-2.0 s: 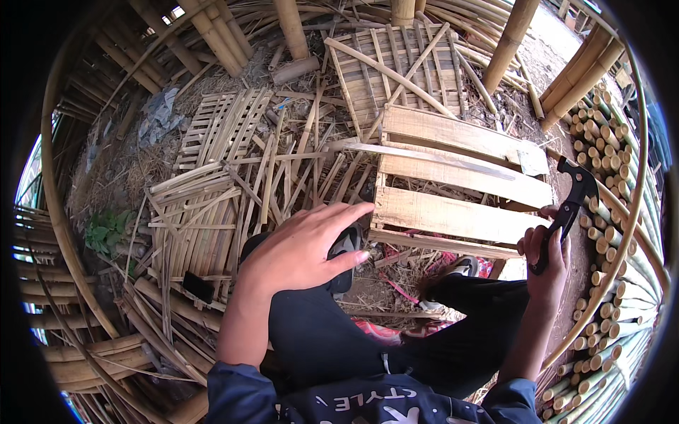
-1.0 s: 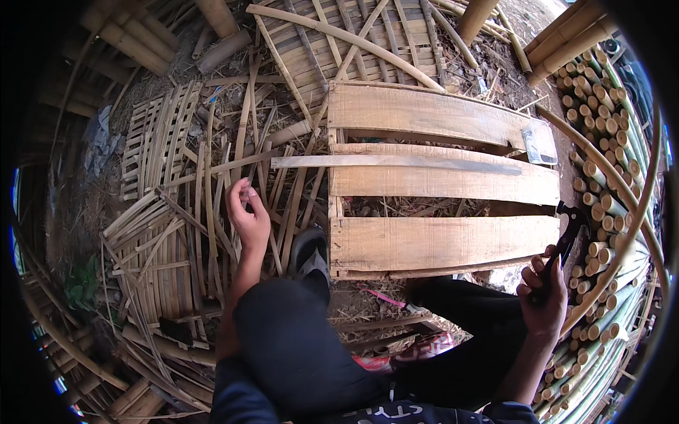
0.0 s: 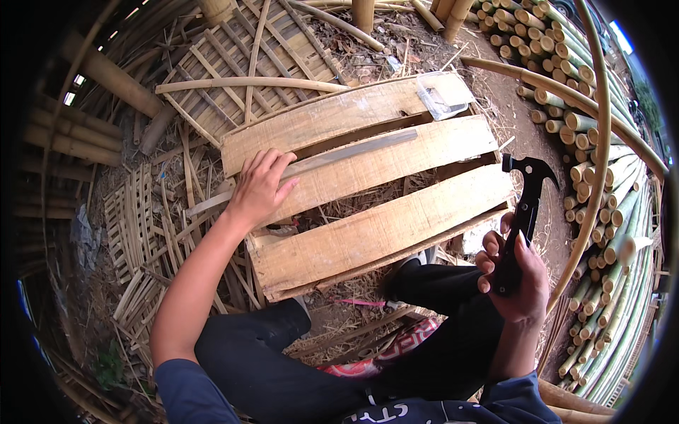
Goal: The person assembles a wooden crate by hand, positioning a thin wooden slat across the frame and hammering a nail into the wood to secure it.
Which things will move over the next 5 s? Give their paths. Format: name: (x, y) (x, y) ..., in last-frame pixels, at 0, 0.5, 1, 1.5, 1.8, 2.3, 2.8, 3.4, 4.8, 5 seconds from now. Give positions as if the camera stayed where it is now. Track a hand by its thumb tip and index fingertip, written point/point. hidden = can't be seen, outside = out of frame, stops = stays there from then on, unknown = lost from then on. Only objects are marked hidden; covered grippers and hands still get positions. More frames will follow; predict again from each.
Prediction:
black claw hammer: (523, 218) (500, 209) (449, 192) (447, 194) (450, 200) (453, 201) (445, 194) (452, 185) (460, 195) (461, 194)
pale flat bamboo slat: hidden hidden hidden hidden hidden hidden hidden (254, 262) (252, 226) (231, 222)
narrow brownish bamboo strip: hidden hidden (209, 251) (210, 247) (216, 262) (219, 283) (208, 311) (210, 285) stops
left hand: (292, 179)/(291, 161) (213, 268)/(202, 258) (218, 282)/(207, 277) (210, 277)/(210, 279) (213, 291)/(224, 294) (224, 327)/(235, 327) (224, 375)/(229, 370) (284, 317)/(273, 312) (265, 277)/(261, 274) (249, 270)/(244, 270)
right hand: (523, 238)/(504, 221) (506, 219)/(484, 207) (450, 204)/(439, 198) (445, 207)/(438, 199) (449, 211)/(442, 206) (449, 212)/(442, 206) (443, 206)/(437, 201) (453, 193)/(448, 189) (460, 202)/(454, 196) (463, 204)/(454, 200)

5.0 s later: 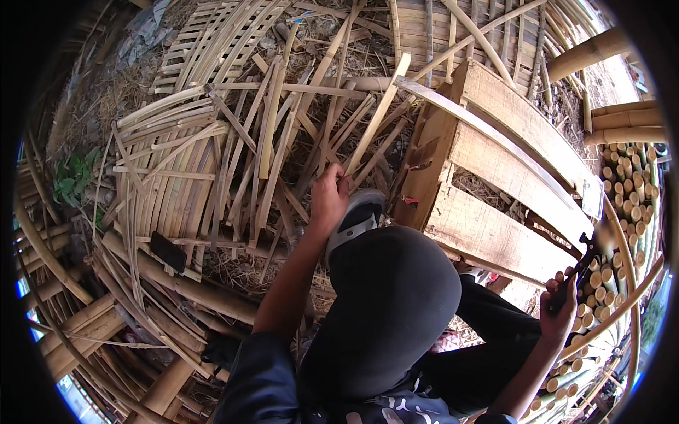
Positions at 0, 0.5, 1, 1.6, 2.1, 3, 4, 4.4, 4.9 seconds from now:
black claw hammer: (576, 270) (580, 275) (585, 281) (593, 298) (590, 308) (600, 330) (599, 329) (597, 346) (593, 347)
pale flat bamboo slat: (375, 122) (244, 83) (212, 40) (493, 46) (581, 165) (559, 316) (558, 307) (540, 288) (522, 287)
left hand: (345, 179)/(339, 175) (223, 69)/(228, 74) (184, 31)/(267, 17) (484, 39)/(527, 96) (536, 199)/(509, 211) (503, 291)/(468, 282) (508, 295)/(490, 274) (519, 293)/(506, 297) (517, 289)/(514, 286)
right hand: (574, 277)/(568, 269) (578, 280)/(572, 271) (581, 287)/(576, 277) (591, 301)/(586, 292) (585, 306)/(580, 307) (585, 325)/(591, 320) (592, 320)/(593, 319) (603, 338)/(597, 332) (596, 340)/(589, 340)

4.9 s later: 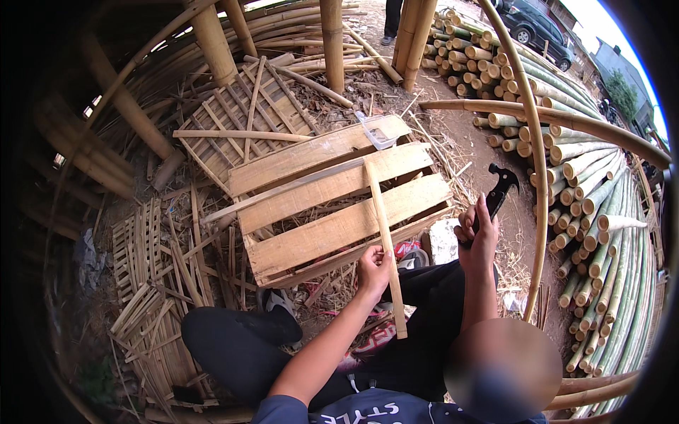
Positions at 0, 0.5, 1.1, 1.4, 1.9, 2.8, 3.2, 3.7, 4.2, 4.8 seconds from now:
black claw hammer: (490, 204) (430, 210) (431, 205) (414, 215) (394, 224) (388, 221) (388, 224) (398, 231) (384, 232) (385, 243)
pale flat bamboo slat: (387, 246) (391, 225) (403, 218) (391, 217) (374, 237) (376, 245) (377, 246) stops
left hand: (389, 251)/(388, 251) (395, 254)/(392, 250) (323, 189)/(314, 170) (316, 195)/(306, 176) (304, 204)/(301, 183) (313, 203)/(307, 179) (363, 207)/(362, 184) (364, 206)/(363, 183) (363, 205)/(363, 183) (358, 202)/(352, 176)
right hand: (479, 198)/(478, 206) (409, 224)/(416, 220) (404, 218)/(416, 222) (390, 227)/(401, 226) (372, 238)/(384, 237) (372, 235)/(378, 231) (372, 237)/(384, 232) (393, 240)/(405, 238) (383, 245)/(396, 237) (385, 258)/(393, 249)

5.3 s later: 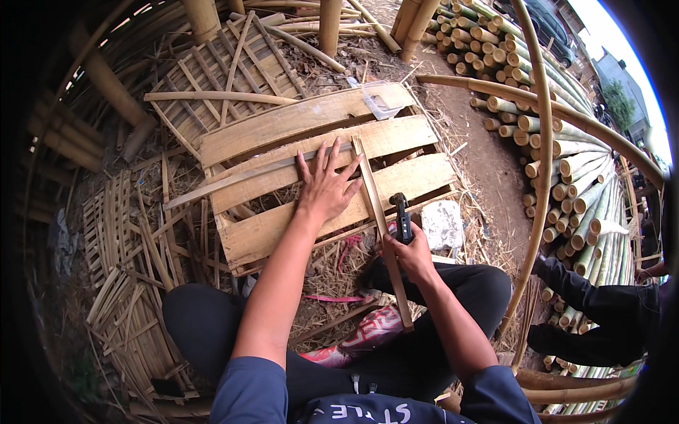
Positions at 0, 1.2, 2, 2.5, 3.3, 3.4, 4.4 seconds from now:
black claw hammer: (403, 220) (403, 214) (445, 198) (443, 197) (406, 209) (405, 208) (427, 204)
right hand: (385, 234)/(394, 234) (387, 225)/(392, 228) (430, 195)/(429, 196) (425, 197)/(423, 198) (388, 218)/(391, 220) (388, 218)/(390, 221) (421, 198)/(413, 202)

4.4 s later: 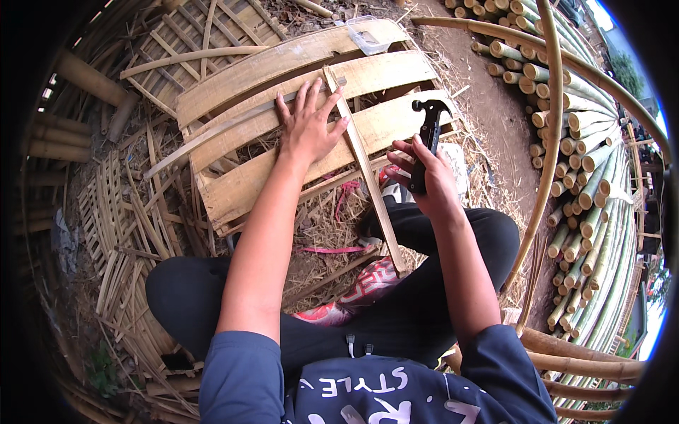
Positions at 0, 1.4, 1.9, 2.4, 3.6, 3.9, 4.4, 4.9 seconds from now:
black claw hammer: (426, 143) (480, 146) (494, 181) (451, 137) (395, 99) (360, 89) (396, 88) (442, 96)
right hand: (419, 136)/(411, 141) (491, 163)/(472, 167) (509, 202)/(490, 213) (443, 134)/(432, 134) (383, 110)/(396, 104) (356, 94)/(370, 90) (393, 100)/(404, 94) (436, 103)/(447, 102)

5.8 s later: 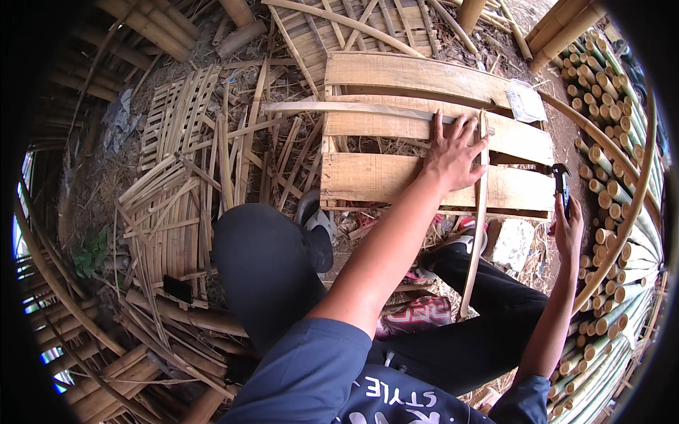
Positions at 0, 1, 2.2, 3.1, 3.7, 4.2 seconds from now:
right hand: (558, 195)/(559, 194) (555, 191)/(555, 193) (489, 153)/(497, 123) (504, 138)/(497, 117) (557, 189)/(559, 191) (557, 182)/(561, 180)

